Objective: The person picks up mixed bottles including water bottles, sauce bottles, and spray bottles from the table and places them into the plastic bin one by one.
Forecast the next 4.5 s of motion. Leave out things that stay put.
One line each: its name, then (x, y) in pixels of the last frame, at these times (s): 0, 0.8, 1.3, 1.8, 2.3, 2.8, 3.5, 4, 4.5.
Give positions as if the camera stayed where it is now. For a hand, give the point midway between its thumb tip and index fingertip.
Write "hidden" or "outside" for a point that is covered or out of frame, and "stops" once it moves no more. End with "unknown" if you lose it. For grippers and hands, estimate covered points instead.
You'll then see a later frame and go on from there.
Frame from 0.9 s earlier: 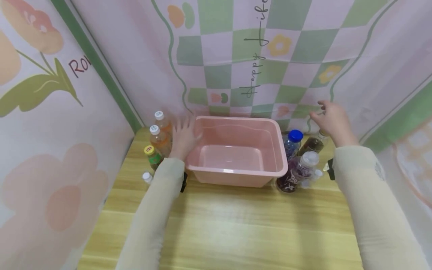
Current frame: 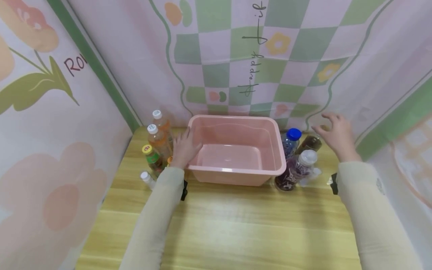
brown tea bottle with gold cap: (311, 144) (311, 143) (310, 143) (311, 144) (310, 144) (311, 144) (328, 127) (344, 104) hidden
right hand: (326, 119) (331, 125) (331, 128) (331, 128) (330, 129) (332, 128) (358, 101) (386, 71) unknown

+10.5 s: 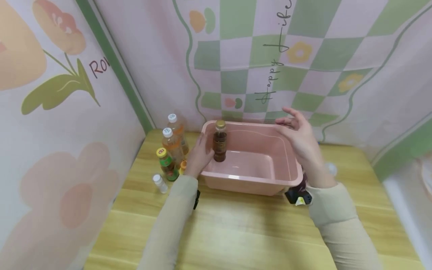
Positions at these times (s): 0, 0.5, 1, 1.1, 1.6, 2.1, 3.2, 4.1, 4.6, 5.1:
purple drink bottle with clear cap: (307, 186) (307, 186) (307, 186) (307, 186) (307, 186) (307, 186) (311, 181) (319, 175) (332, 165) (336, 158)
right hand: (286, 116) (327, 125) (341, 141) (342, 144) (340, 152) (336, 159) (334, 162) (351, 154) (370, 140) (372, 128)

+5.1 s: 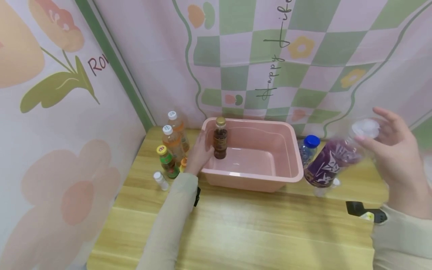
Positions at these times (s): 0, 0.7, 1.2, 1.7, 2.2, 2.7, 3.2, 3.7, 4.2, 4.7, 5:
purple drink bottle with clear cap: (337, 155) (325, 138) (300, 130) (263, 134) (242, 140) (238, 142) stops
right hand: (374, 125) (361, 104) (323, 97) (278, 105) (254, 118) (250, 122) (251, 123) (249, 123) (249, 123) (256, 124) (264, 123)

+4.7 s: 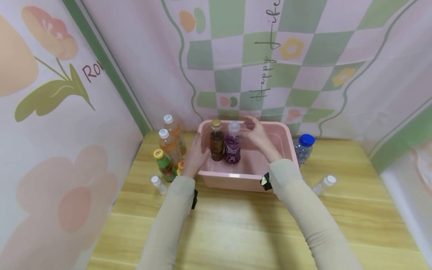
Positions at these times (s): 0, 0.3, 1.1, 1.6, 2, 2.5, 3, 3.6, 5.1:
blue-capped drink bottle: (303, 150) (303, 150) (303, 150) (303, 150) (303, 150) (302, 149) (302, 150) (308, 146) (302, 122)
right hand: (251, 125) (258, 123) (299, 117) (319, 126) (318, 134) (317, 136) (320, 135) (335, 126) (333, 89)

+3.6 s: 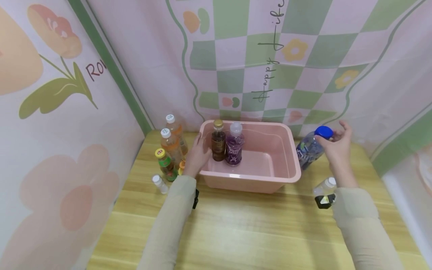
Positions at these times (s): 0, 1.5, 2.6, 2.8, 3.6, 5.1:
blue-capped drink bottle: (312, 148) (307, 123) (260, 135) (258, 137) (254, 144) (253, 147)
right hand: (338, 128) (337, 90) (277, 109) (273, 112) (270, 122) (268, 128)

